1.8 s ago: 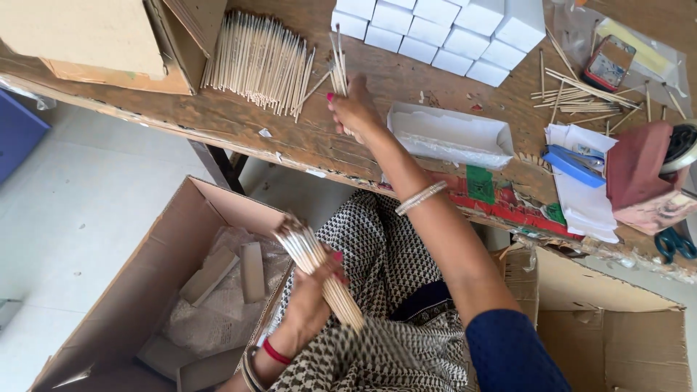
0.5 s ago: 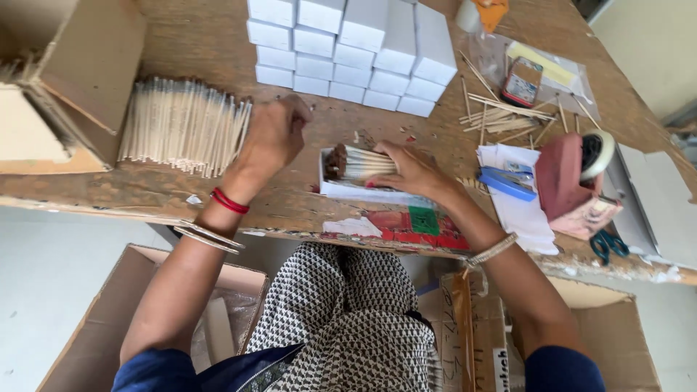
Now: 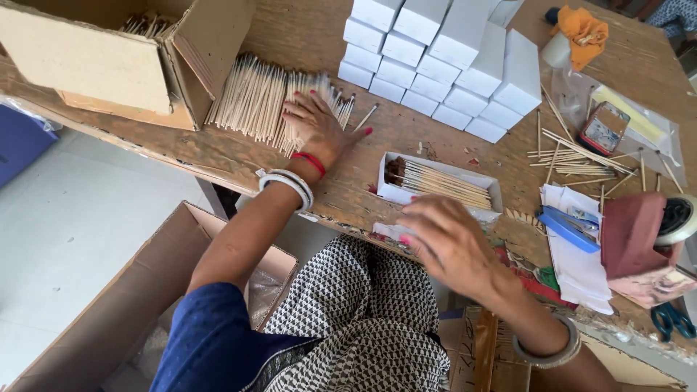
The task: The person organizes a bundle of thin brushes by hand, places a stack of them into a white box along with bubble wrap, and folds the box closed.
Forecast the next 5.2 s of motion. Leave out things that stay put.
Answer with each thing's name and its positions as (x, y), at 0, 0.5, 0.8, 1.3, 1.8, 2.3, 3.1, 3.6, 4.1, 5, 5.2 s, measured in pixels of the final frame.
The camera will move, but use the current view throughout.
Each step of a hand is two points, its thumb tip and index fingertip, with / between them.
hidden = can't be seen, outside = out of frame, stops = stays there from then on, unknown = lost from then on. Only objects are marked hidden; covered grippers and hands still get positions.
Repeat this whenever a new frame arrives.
bundle of thin wooden brushes: (308, 109) (281, 55) (292, 45) (399, 332) (384, 391) (373, 388) (406, 321) stops
left hand: (363, 125)/(304, 87) (275, 84)/(261, 69) (311, 92)/(300, 84) (400, 389)/(398, 378) (412, 345)/(436, 332) (340, 318)/(361, 336) (378, 290)/(377, 305) (358, 283)/(365, 297) (361, 290)/(365, 306) (369, 292)/(375, 293) (353, 282)/(357, 301)
right hand: (406, 236)/(403, 222) (448, 319)/(445, 300) (425, 339)/(426, 321) (386, 345)/(382, 325) outside/(374, 358) outside (376, 336)/(373, 329) (377, 336)/(373, 329) (378, 338)/(374, 332) (375, 340)/(366, 340) (377, 339)/(369, 328)

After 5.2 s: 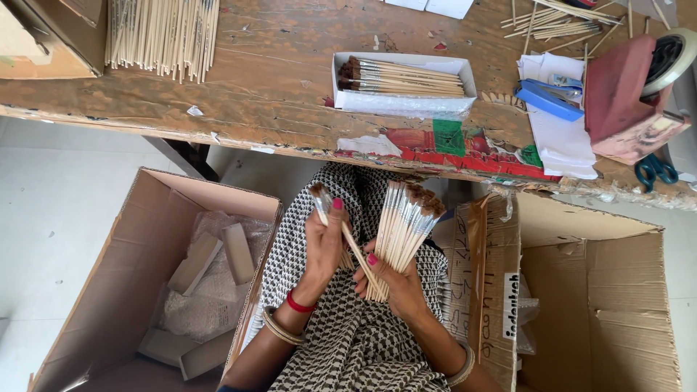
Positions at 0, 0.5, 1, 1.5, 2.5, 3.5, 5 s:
bundle of thin wooden brushes: (399, 237) (400, 236) (401, 236) (396, 236) (367, 234) (364, 237) (351, 237)
left hand: (336, 207)/(346, 225) (341, 204)/(354, 220) (340, 203)/(351, 219) (347, 206)/(353, 216) (365, 214)/(362, 209) (357, 211)/(354, 209) (369, 215)/(364, 207)
right hand: (372, 256)/(363, 248) (379, 260)/(372, 255) (378, 260)/(369, 262) (375, 259)/(367, 256) (373, 260)/(364, 257) (378, 262)/(369, 260) (387, 259)/(377, 260)

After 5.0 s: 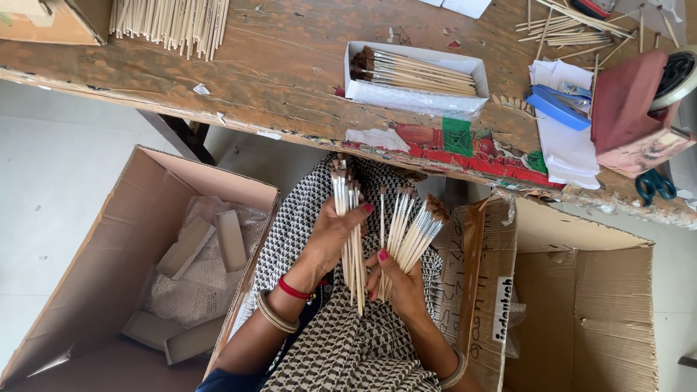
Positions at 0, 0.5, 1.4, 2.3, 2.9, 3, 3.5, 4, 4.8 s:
bundle of thin wooden brushes: (351, 231) (353, 229) (359, 236) (346, 225) (342, 228) (354, 230) (363, 235) (364, 238) (331, 231)
small bunch of thin brushes: hidden hidden hidden hidden hidden hidden hidden (407, 252) (441, 239)
left hand: (372, 209)/(366, 201) (375, 210)/(369, 196) (379, 223)/(375, 214) (364, 222)/(353, 218) (370, 217)/(364, 202) (381, 225)/(377, 214) (391, 235)/(389, 215) (388, 234)/(379, 209) (359, 226)/(352, 211)
right hand: (385, 255)/(374, 256) (384, 258)/(373, 260) (382, 259)/(371, 258) (385, 261)/(375, 253) (385, 263)/(372, 265) (385, 262)/(372, 264) (387, 265)/(371, 270) (389, 269)/(371, 287) (403, 248)/(384, 266)

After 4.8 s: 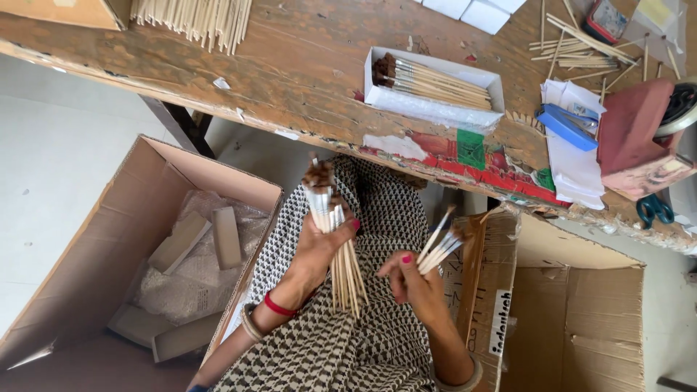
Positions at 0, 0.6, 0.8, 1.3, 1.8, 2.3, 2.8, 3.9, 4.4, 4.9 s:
bundle of thin wooden brushes: (332, 234) (297, 263) (225, 221) (248, 15) (281, 75) (265, 76) (248, 52) outside (453, 36) (443, 72)
small bunch of thin brushes: (441, 248) outside stops
white paper strip: hidden hidden hidden hidden (584, 138) (572, 148) (474, 40) (428, 78) (451, 78) (477, 97)
left hand: (361, 230)/(353, 215) (316, 251)/(315, 239) (237, 200)/(230, 191) (303, 8)/outside (298, 38)/(299, 50) (298, 66)/(283, 67) (312, 56)/(298, 55) (431, 23)/(429, 7) (447, 69)/(442, 45) (444, 97)/(445, 61)
right hand: (403, 255)/(383, 272) (256, 24)/(276, 15) (278, 114)/(273, 94) (544, 370)/(515, 372) (591, 134)/(595, 132) (611, 134)/(600, 134) outside (471, 91)/(467, 84) (484, 83)/(477, 73) (511, 75)/(502, 53)

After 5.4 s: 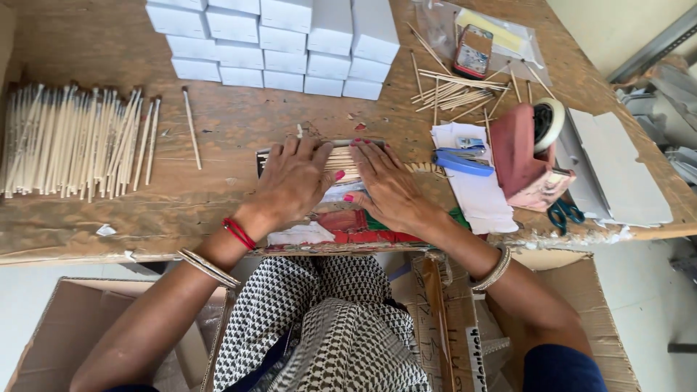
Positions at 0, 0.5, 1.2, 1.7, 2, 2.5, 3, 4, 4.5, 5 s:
bundle of thin wooden brushes: (340, 161) (330, 162) (319, 174) (322, 196) (313, 187) (313, 187) (313, 187) (313, 187) hidden hidden
open white box: (325, 169) (331, 169) (322, 180) (327, 200) (319, 189) (318, 196) stops
white paper strip: hidden hidden hidden hidden hidden (495, 192) (469, 198) (437, 295) (314, 176) (325, 179)
bubble wrap sheet: (332, 191) (332, 191) (322, 202) (331, 263) (326, 248) stops
left hand: (333, 175)/(328, 146) (275, 130)/(274, 129) (263, 222)/(257, 154) (258, 243)/(258, 177) (242, 222)/(245, 164) (254, 212)/(257, 202) (431, 252)/(446, 241) (425, 311)/(425, 284) (259, 173)/(254, 161) (277, 183)/(295, 167)
right hand: (348, 196)/(355, 145) (390, 135)/(377, 130) (381, 202)/(374, 146) (390, 220)/(383, 164) (411, 196)/(398, 154) outside (473, 197)/(467, 196) (450, 296)/(455, 271) (373, 149)/(379, 155) (369, 156)/(375, 161)

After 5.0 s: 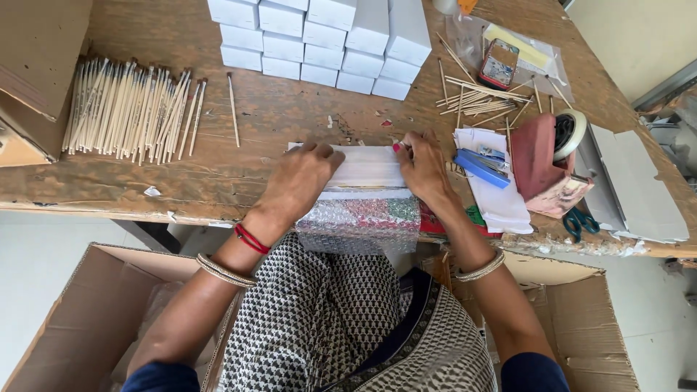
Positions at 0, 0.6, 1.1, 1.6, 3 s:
bubble wrap sheet: (357, 223) (357, 223) (357, 223) (368, 176) (364, 167)
left hand: (313, 165)/(332, 151) (380, 192)/(357, 154) (307, 212)/(314, 161) (315, 184)/(312, 167) (341, 188)/(356, 159)
right hand: (400, 149)/(405, 154) (376, 178)/(377, 150) (413, 215)/(393, 162) (403, 175)/(398, 167) (369, 196)/(373, 162)

